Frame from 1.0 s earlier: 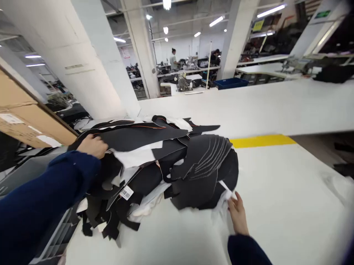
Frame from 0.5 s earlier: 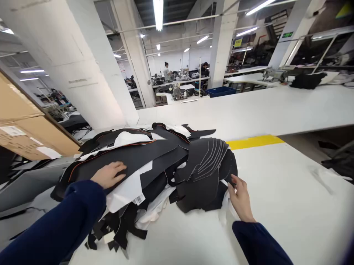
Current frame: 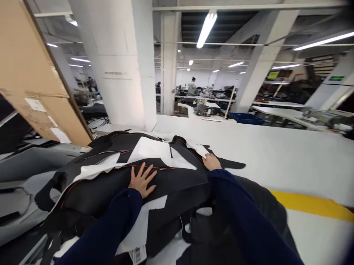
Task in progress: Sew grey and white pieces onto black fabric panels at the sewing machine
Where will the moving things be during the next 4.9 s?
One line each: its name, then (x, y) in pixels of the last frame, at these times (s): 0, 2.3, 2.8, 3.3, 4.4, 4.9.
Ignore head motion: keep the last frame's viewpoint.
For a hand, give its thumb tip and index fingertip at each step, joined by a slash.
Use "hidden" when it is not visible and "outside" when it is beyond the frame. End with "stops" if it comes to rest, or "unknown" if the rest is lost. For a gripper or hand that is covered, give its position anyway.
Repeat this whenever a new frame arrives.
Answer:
stack of curved black fabric panels: (264, 210) (252, 249) (261, 260) (264, 264) outside outside
long black fabric pieces with orange trim and white lining: (124, 193) (147, 205) stops
left hand: (154, 186)/(157, 172) (231, 189)/(221, 188) unknown
right hand: (203, 159)/(204, 157) (270, 246)/(273, 234) outside (272, 252)/(270, 236) outside outside

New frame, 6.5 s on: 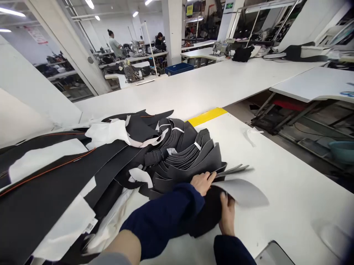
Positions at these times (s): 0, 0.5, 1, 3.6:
single curved black fabric panel: (216, 200) (192, 184) (184, 165) (214, 254)
left hand: (210, 191)/(217, 176) (175, 183)/(179, 169) (170, 172)/(175, 157) outside
right hand: (226, 196)/(225, 191) (181, 183)/(188, 177) (198, 167)/(199, 160) outside

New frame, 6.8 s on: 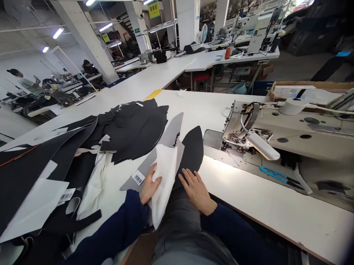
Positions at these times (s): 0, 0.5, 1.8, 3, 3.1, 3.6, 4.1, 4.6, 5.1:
grey and white fabric piece with barcode label: (163, 168) (163, 179) (192, 177) (201, 176) (202, 176) (202, 177) (203, 175) (203, 175) (204, 173)
left hand: (159, 177)/(153, 161) (184, 146)/(179, 139) (209, 150)/(211, 150) (215, 153)/(219, 151) (218, 152)/(222, 151) (219, 153)/(223, 150) (218, 166)/(221, 158) (216, 167)/(222, 164) (219, 164)/(225, 158)
right hand: (185, 188)/(179, 175) (187, 186)/(185, 169) (197, 185)/(196, 188) (204, 186)/(204, 189) (207, 185)/(205, 186) (209, 186)/(206, 187) (206, 194)/(193, 190) (210, 199)/(196, 198) (209, 207)/(200, 196)

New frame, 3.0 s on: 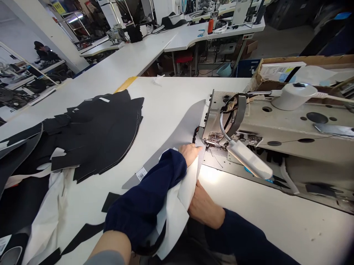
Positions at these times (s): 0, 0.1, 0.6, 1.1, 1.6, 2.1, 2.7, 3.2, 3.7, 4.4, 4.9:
grey and white fabric piece with barcode label: (180, 184) (181, 184) (181, 184) (181, 185) (181, 187) (181, 184) (182, 184) (178, 182) (177, 171) (175, 165) (176, 160)
left hand: (196, 154)/(201, 150) (199, 152)/(204, 148) (200, 152)/(205, 148) (198, 172)/(201, 159) (195, 173)/(202, 168) (199, 170)/(205, 161) (201, 192)/(195, 161) (176, 173)/(185, 168) (201, 181)/(205, 169) (199, 177)/(202, 165) (201, 178)/(204, 165)
right hand: (184, 197)/(184, 200) (186, 196)/(185, 196) (189, 196)/(186, 196) (184, 209)/(170, 205) (188, 218)/(172, 217) (187, 231)/(175, 216) (186, 239)/(171, 235) (179, 246)/(179, 256) (158, 238)/(157, 235) (178, 222)/(179, 228) (176, 232)/(174, 231)

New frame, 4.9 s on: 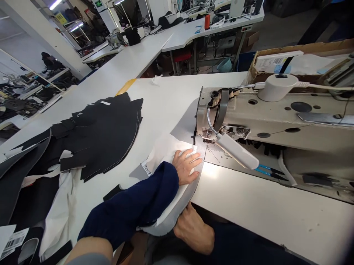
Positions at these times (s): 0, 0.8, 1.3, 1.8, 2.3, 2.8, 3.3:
grey and white fabric piece with barcode label: (174, 156) (173, 151) (173, 144) (179, 142) (179, 138) (180, 131) (182, 131)
left hand: (198, 173)/(201, 160) (198, 167)/(202, 156) (200, 155)/(203, 147) (193, 184)/(197, 173) (197, 170)/(200, 162) (197, 164)/(201, 154) (194, 163)/(198, 159)
right hand: (176, 224)/(175, 224) (176, 216)/(166, 205) (178, 206)/(170, 196) (184, 210)/(183, 215) (183, 197)/(182, 198) (185, 192)/(181, 194) (179, 192)/(174, 183)

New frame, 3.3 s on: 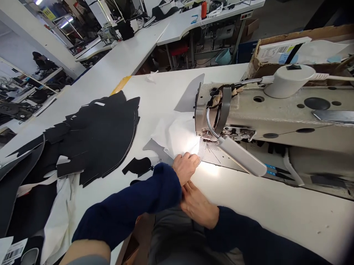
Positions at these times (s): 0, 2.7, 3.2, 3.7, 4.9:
grey and white fabric piece with barcode label: (180, 132) (160, 117) (160, 117) (168, 130) (181, 126)

